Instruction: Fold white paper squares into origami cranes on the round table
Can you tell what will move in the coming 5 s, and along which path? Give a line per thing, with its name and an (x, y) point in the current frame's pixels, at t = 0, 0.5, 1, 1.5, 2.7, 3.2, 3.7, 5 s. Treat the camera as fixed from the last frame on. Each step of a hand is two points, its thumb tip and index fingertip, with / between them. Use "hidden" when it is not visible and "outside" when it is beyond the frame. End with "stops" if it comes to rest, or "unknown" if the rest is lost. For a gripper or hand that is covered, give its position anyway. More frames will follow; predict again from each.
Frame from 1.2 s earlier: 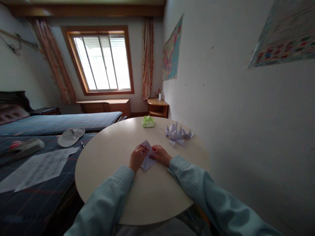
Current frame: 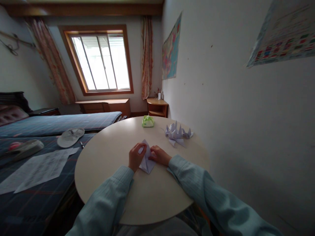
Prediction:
partly folded white origami paper: (147, 158) (147, 158) (147, 159) (148, 160) (149, 156) (149, 153) (150, 150) (152, 151)
left hand: (146, 147)/(146, 147) (145, 147)/(144, 146) (145, 146)/(147, 141) (149, 149)/(151, 145) (147, 150)/(142, 138) (143, 150)/(139, 141) (144, 151)/(142, 144) (145, 154)/(148, 155)
right hand: (149, 158)/(149, 154) (149, 159)/(149, 155) (149, 159)/(149, 154) (149, 157)/(148, 153) (152, 154)/(153, 155) (154, 152)/(154, 152) (157, 149)/(156, 149) (158, 148)/(157, 146)

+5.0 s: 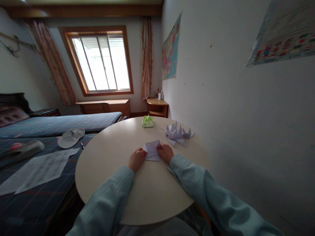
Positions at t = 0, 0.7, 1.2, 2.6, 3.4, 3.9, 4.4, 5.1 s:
left hand: (146, 154)/(149, 155) (151, 157)/(153, 157) (149, 157)/(151, 156) (143, 152)/(146, 145) (147, 152)/(148, 147) (146, 152)/(146, 149) stops
right hand: (158, 148)/(158, 146) (160, 148)/(159, 147) (152, 154)/(153, 149) (151, 159)/(149, 154) stops

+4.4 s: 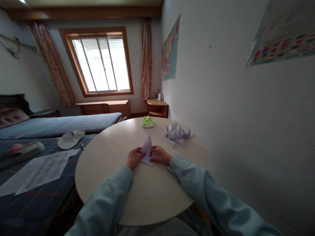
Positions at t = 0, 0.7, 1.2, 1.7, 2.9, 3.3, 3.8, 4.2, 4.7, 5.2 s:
partly folded white origami paper: (147, 151) (147, 151) (147, 152) (146, 153) (145, 156) (145, 156) (146, 159) (148, 162) (149, 166) (148, 156)
left hand: (145, 154)/(144, 150) (145, 154)/(144, 150) (145, 151)/(145, 150) (144, 152)/(144, 151) (142, 151)/(142, 151) (142, 151)/(142, 151) (144, 152)/(144, 154) (148, 156)/(145, 157) (148, 151)/(149, 155) (142, 152)/(144, 149)
right hand: (150, 161)/(150, 157) (150, 161)/(148, 156) (150, 162)/(148, 157) (150, 162)/(148, 158) (150, 163)/(148, 158) (150, 163)/(147, 157) (149, 165)/(146, 155) (149, 159)/(150, 156) (150, 162)/(151, 159) (154, 152)/(152, 153)

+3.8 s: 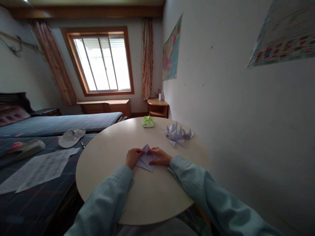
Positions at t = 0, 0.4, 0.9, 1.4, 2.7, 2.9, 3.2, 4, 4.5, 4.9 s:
partly folded white origami paper: (146, 159) (149, 162) (150, 166) (148, 156) (151, 158) (151, 158) (151, 157) (149, 152) (151, 151) (151, 144)
left hand: (144, 152)/(144, 154) (148, 156)/(145, 157) (148, 151)/(149, 155) (142, 151)/(144, 149) (150, 157)/(149, 150) (150, 158)/(149, 150) (150, 158)/(149, 149) (145, 149)/(141, 143) (139, 142)/(144, 140) (140, 143)/(140, 138)
right hand: (149, 165)/(147, 155) (150, 158)/(150, 156) (150, 162)/(152, 159) (155, 152)/(152, 153) (155, 150)/(151, 150) (154, 150)/(150, 148) (154, 152)/(151, 146) (155, 147)/(152, 147) (151, 149)/(148, 147) (153, 147)/(151, 145)

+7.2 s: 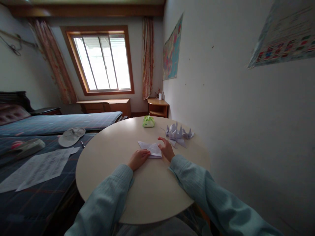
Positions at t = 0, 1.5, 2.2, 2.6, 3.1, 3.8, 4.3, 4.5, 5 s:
partly folded white origami paper: (152, 150) (148, 148) (149, 150) (149, 149) (145, 147) (146, 148) (150, 148) stops
left hand: (149, 155)/(152, 154) (152, 159)/(155, 153) (155, 158)/(152, 150) (154, 158)/(151, 148) (147, 151)/(147, 143) (144, 152)/(147, 148) (149, 157)/(154, 147) (149, 158)/(154, 150) (151, 160)/(154, 151)
right hand: (159, 145)/(157, 139) (154, 152)/(155, 153) (157, 150)/(157, 149) (156, 149)/(157, 148) (154, 149)/(153, 149) (155, 150)/(151, 150) (154, 149)/(151, 146) (155, 150)/(152, 148) (155, 150)/(152, 149)

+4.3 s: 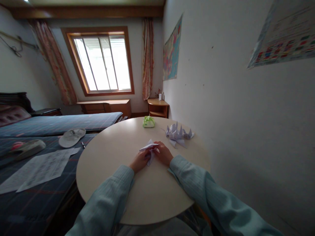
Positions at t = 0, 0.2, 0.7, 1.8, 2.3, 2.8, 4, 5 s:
partly folded white origami paper: (150, 149) (151, 149) (151, 149) (148, 148) (150, 151) (149, 151) (148, 156) (146, 155)
left hand: (149, 157)/(154, 148) (149, 158)/(154, 150) (152, 161)/(154, 151) (150, 159)/(153, 152) (150, 157)/(152, 154) (151, 157)/(153, 150) (147, 154)/(149, 153) (147, 150)/(147, 151)
right hand: (154, 150)/(151, 147) (155, 151)/(152, 148) (155, 151)/(152, 150) (155, 148)/(157, 137) (150, 155)/(149, 146) (152, 156)/(150, 146) (149, 160)/(148, 149) (151, 156)/(148, 156)

